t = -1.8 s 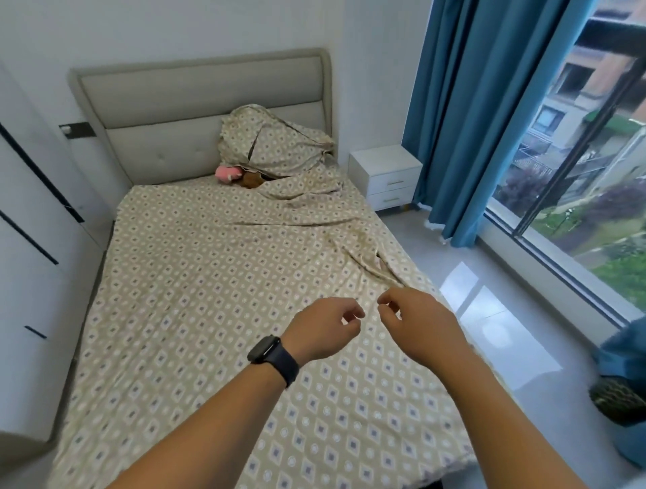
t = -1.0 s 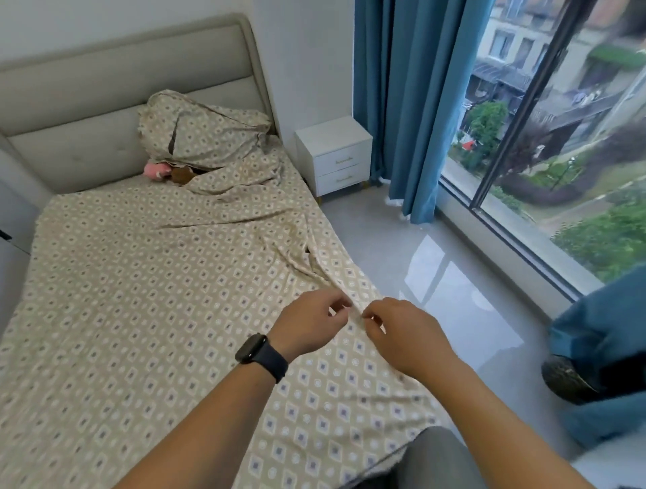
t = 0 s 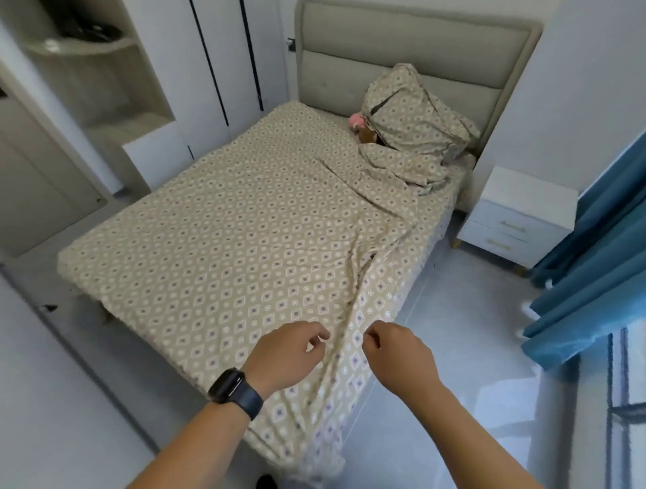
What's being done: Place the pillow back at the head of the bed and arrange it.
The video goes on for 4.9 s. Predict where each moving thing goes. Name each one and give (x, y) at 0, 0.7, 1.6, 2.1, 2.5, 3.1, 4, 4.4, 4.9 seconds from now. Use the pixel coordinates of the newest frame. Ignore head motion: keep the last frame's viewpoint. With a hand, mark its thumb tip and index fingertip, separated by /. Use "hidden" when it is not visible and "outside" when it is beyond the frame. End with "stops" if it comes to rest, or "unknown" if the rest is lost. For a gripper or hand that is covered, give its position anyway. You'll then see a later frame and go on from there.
beige diamond-patterned duvet cover: (273, 232) (273, 232) (273, 232) (335, 387) (355, 401) (354, 398) (342, 389) (345, 388) (335, 376)
left hand: (322, 339)/(330, 335) (366, 453)/(367, 454) (335, 458)/(328, 433) (346, 448)/(342, 435) (329, 475)/(338, 478) (326, 484)/(334, 476) outside (320, 476)/(314, 465) (289, 478)/(292, 480)
right hand: (372, 333)/(368, 345) (409, 406)/(398, 396) (348, 407)/(353, 393) (353, 429)/(345, 435) (376, 432)/(374, 431) (392, 431)/(395, 444) (399, 428)/(395, 430) (384, 432)/(392, 419) (361, 471)/(359, 461)

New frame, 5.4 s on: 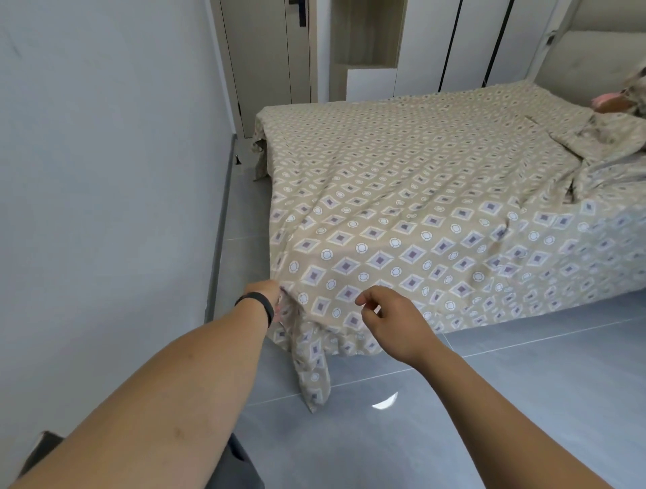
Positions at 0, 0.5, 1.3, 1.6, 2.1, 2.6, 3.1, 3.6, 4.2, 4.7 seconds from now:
beige diamond-patterned duvet cover: (424, 171) (419, 168) (411, 132) (412, 144) (401, 153) (439, 130) (519, 108) (564, 122) (583, 106) (626, 100)
left hand: (269, 290)/(274, 294) (348, 261)/(345, 232) (381, 259)/(393, 210) (377, 252)/(392, 212) (383, 240)/(391, 221) (438, 242)/(409, 237) (622, 166)/(607, 173) (640, 182)/(624, 181) outside outside
right hand: (367, 306)/(356, 303) (387, 272)/(380, 268) (420, 215)/(428, 202) (420, 214)/(428, 203) (419, 217)/(428, 208) (459, 217)/(438, 221) (629, 162)/(624, 167) outside outside outside

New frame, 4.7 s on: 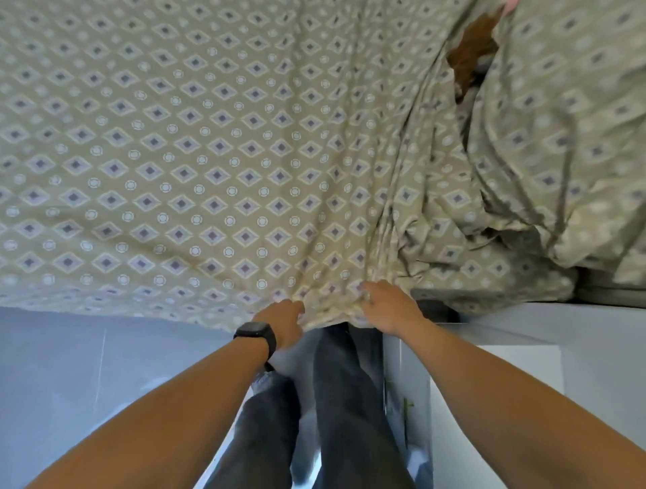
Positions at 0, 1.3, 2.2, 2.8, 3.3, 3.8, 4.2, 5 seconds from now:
left hand: (296, 322)/(303, 308) outside unknown
right hand: (362, 301)/(360, 288) outside unknown

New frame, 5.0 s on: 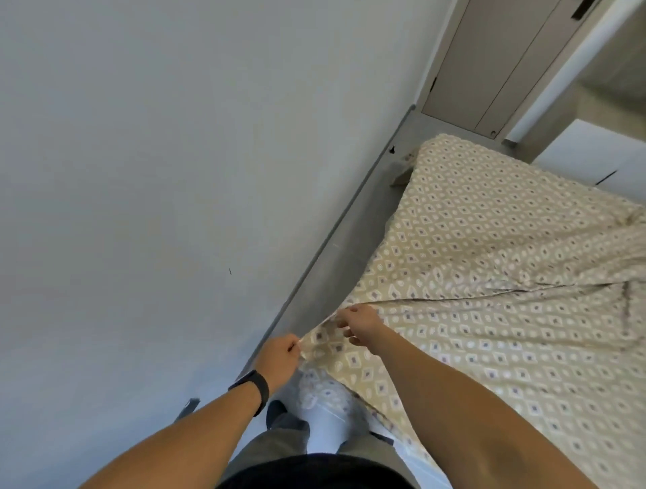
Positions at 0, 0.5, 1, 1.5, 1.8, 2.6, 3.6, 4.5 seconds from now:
beige diamond-patterned duvet cover: (515, 292) (505, 321) (483, 291) stops
left hand: (293, 347)/(299, 355) (362, 376)/(364, 381) (517, 386)/(525, 393) (514, 315)/(524, 327) (515, 295)/(525, 309) (560, 202)/(563, 211) (563, 103)/(567, 107) (600, 37)/(605, 38)
right hand: (341, 314)/(341, 321) (437, 369)/(431, 370) (573, 392)/(562, 378) (561, 327)/(555, 317) (539, 315)/(538, 305) (556, 225)/(556, 225) (604, 107)/(603, 113) (645, 29)/(643, 34)

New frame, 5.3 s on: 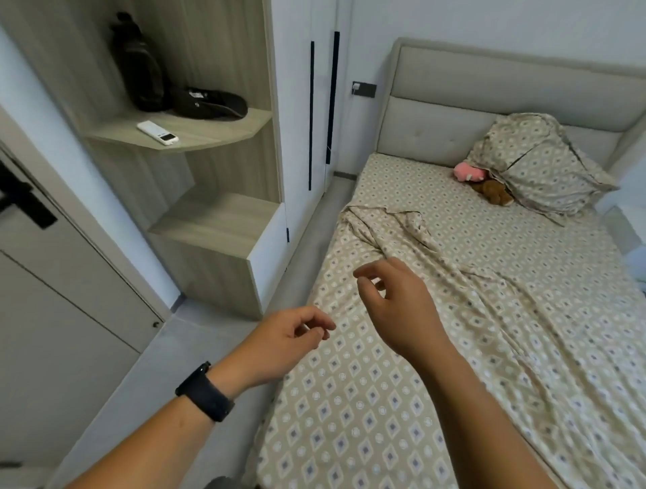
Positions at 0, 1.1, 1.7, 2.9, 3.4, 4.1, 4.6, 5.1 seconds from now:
beige diamond-patterned duvet cover: (454, 368) (454, 368) (454, 368) (446, 249) (451, 229) (440, 248) (411, 266) (329, 259)
left hand: (321, 325)/(336, 324) (136, 221)/(142, 220) (307, 155)/(313, 156) (410, 207)/(410, 213) (410, 200)/(412, 199) (381, 230)/(377, 242) (370, 264)/(369, 274) (249, 311)/(253, 306)
right hand: (362, 275)/(354, 272) (181, 200)/(182, 203) (335, 151)/(336, 155) (405, 192)/(405, 193) (406, 186)/(406, 189) (391, 246)/(387, 244) (338, 270)/(334, 257) (269, 346)/(263, 340)

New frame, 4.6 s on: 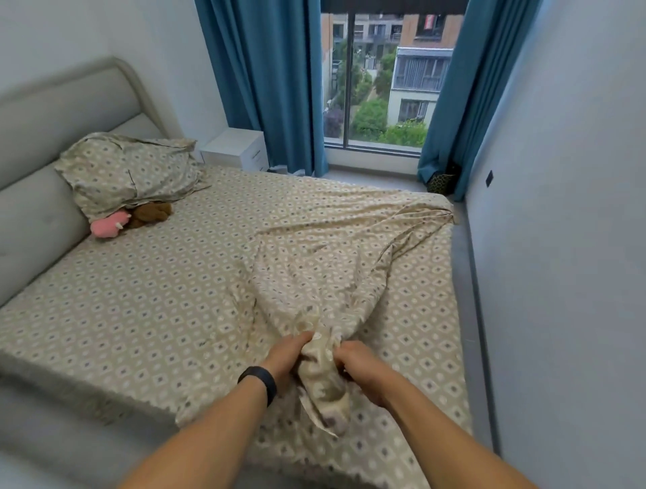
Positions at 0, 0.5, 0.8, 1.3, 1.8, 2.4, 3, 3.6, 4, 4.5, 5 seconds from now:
beige diamond-patterned duvet cover: (338, 282) (349, 367) (383, 400) (470, 472) outside outside (472, 488) (352, 331) (352, 331) (352, 331) (354, 384)
left hand: (317, 328)/(306, 338) outside outside outside outside outside outside outside outside outside (414, 450)/(414, 425)
right hand: (336, 365)/(328, 365) (440, 465)/(430, 479) outside outside outside outside outside outside outside outside (441, 444)/(451, 427)

